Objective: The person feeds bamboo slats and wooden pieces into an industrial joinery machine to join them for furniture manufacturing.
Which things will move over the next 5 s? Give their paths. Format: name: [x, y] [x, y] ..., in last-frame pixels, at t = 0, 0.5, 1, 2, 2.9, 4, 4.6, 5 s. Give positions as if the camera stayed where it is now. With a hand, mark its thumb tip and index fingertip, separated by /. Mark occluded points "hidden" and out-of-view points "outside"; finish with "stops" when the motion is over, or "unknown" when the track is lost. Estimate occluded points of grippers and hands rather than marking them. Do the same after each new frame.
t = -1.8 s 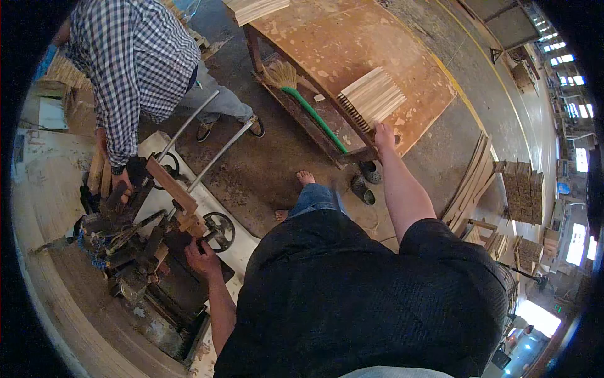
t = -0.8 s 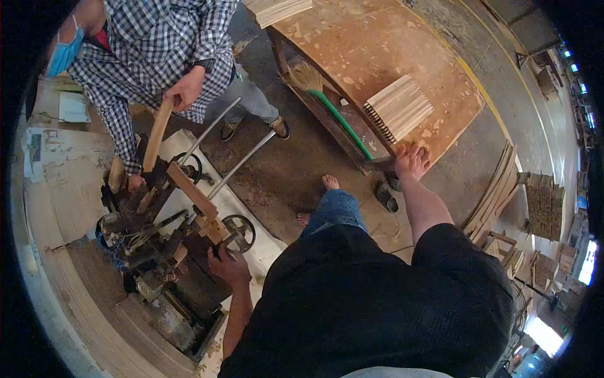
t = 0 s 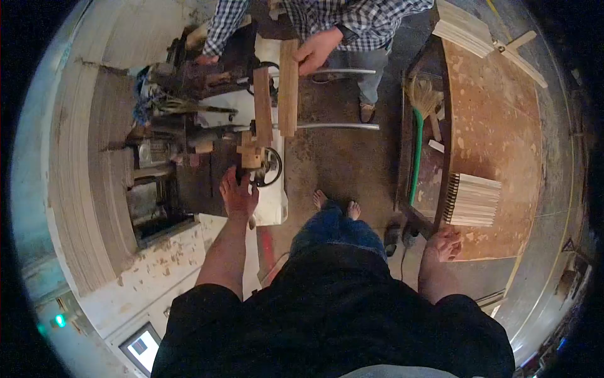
light wooden slat: [288, 87] [288, 87] [288, 87] [288, 87] [288, 87] [264, 99] [227, 190] [195, 189]
left hand: [253, 187]/[246, 175] [247, 186]/[246, 170] [246, 187]/[245, 171] [247, 188]/[246, 172] [248, 185]/[247, 175] [267, 131]/[249, 120] [231, 199]/[231, 196] [199, 198]/[199, 193]
right hand: [447, 227]/[460, 234] [447, 224]/[460, 228] [446, 229]/[459, 234] [447, 228]/[460, 235] [448, 227]/[462, 234] [448, 229]/[463, 234] [332, 205]/[332, 197] [206, 168]/[210, 147]

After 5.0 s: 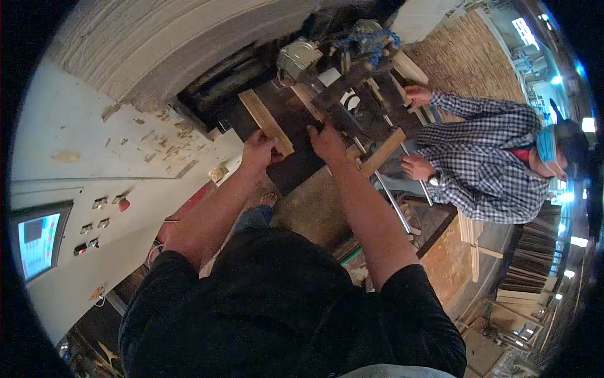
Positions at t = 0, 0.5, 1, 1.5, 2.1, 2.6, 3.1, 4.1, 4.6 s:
light wooden slat: [308, 100] [308, 100] [298, 155] [330, 228] [352, 245] [367, 306] [369, 321] [381, 312] [378, 309]
light wooden slat: [265, 122] [269, 92] [277, 86] [301, 102] [298, 97] [296, 94] [314, 105] stops
left hand: [275, 139]/[273, 133] [275, 103]/[261, 90] [285, 97]/[279, 87] [307, 104]/[303, 92] [292, 92]/[294, 100] [299, 110]/[293, 114] [324, 154]/[322, 136] [317, 188]/[325, 156] [319, 190]/[325, 158]
right hand: [309, 130]/[326, 120] [306, 147]/[319, 143] [314, 186]/[327, 179] [347, 243]/[347, 245] [373, 259]/[372, 256] [386, 317]/[387, 312] [383, 333]/[380, 330] [393, 324]/[383, 325] [387, 319]/[380, 319]

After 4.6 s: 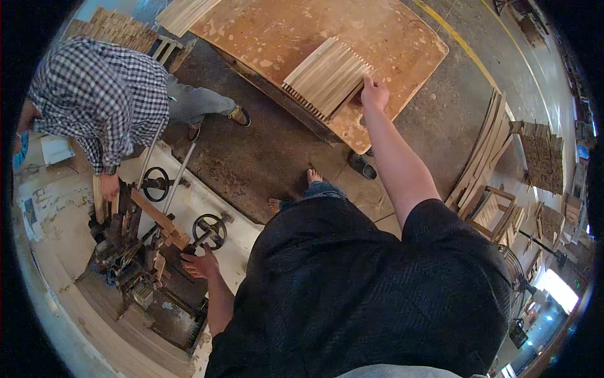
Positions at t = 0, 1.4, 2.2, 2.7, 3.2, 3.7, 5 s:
right hand: [364, 77]/[368, 86] [334, 129]/[343, 116] [334, 129]/[342, 109] stops

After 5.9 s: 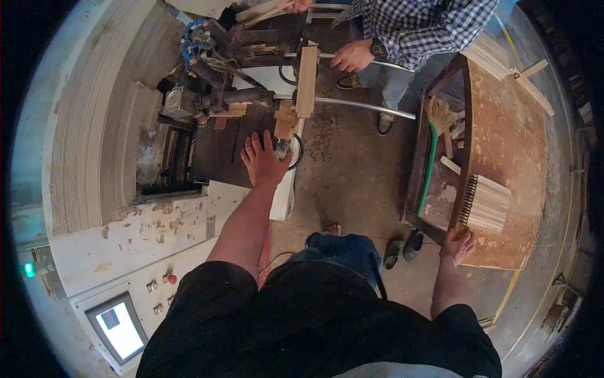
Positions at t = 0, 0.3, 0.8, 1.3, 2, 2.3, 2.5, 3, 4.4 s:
light wooden slat: [228, 111] [228, 111] [228, 111] [228, 111] [228, 111] [226, 112] [221, 122] [232, 154] [297, 166]
light wooden slat: [307, 81] [307, 81] [307, 81] [307, 81] [307, 81] [307, 81] [306, 81] [304, 76] [225, 114]
left hand: [289, 154]/[264, 130] [289, 154]/[263, 131] [288, 154]/[264, 131] [288, 154]/[264, 131] [252, 122]/[234, 112] [244, 117]/[234, 106] [248, 126]/[236, 112] [264, 164]/[249, 144] [234, 108]/[228, 112]
right hand: [452, 231]/[470, 229] [453, 230]/[469, 228] [453, 230]/[470, 229] [453, 229]/[469, 229] [347, 170]/[354, 167] [308, 121]/[318, 128] [304, 116]/[311, 123] [307, 104]/[311, 111] [319, 193]/[313, 172]

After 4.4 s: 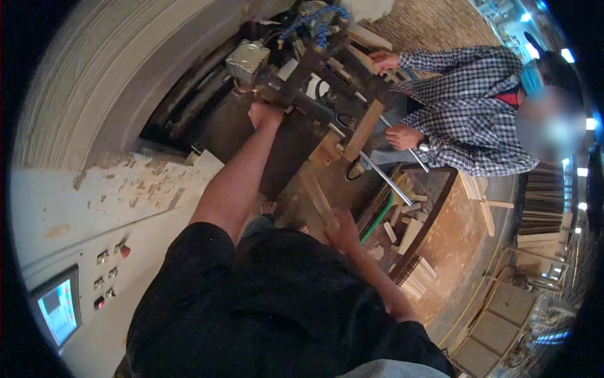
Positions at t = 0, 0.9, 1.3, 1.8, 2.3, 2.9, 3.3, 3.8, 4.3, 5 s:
light wooden slat: [319, 198] [382, 209] [430, 294] [403, 295] [402, 294] [407, 296] stops
light wooden slat: [264, 97] [265, 103] [251, 94] [262, 97] [269, 100] [257, 95] [278, 107] [276, 107] [271, 105] [276, 107]
left hand: [280, 102]/[268, 99] [280, 107]/[266, 111] [265, 98]/[259, 105] [269, 97]/[268, 104] [277, 102]/[272, 109] [255, 91]/[261, 101] [277, 100]/[274, 112] [281, 105]/[275, 113] [285, 108]/[276, 108] [296, 124]/[290, 110]
right hand: [325, 229]/[329, 210] [367, 239]/[379, 229] [414, 285]/[414, 285] [397, 292]/[396, 290] [395, 289]/[396, 289] [394, 284]/[400, 294] [395, 286]/[401, 295] [388, 289]/[387, 293] [380, 286]/[381, 287] [380, 287]/[381, 288]

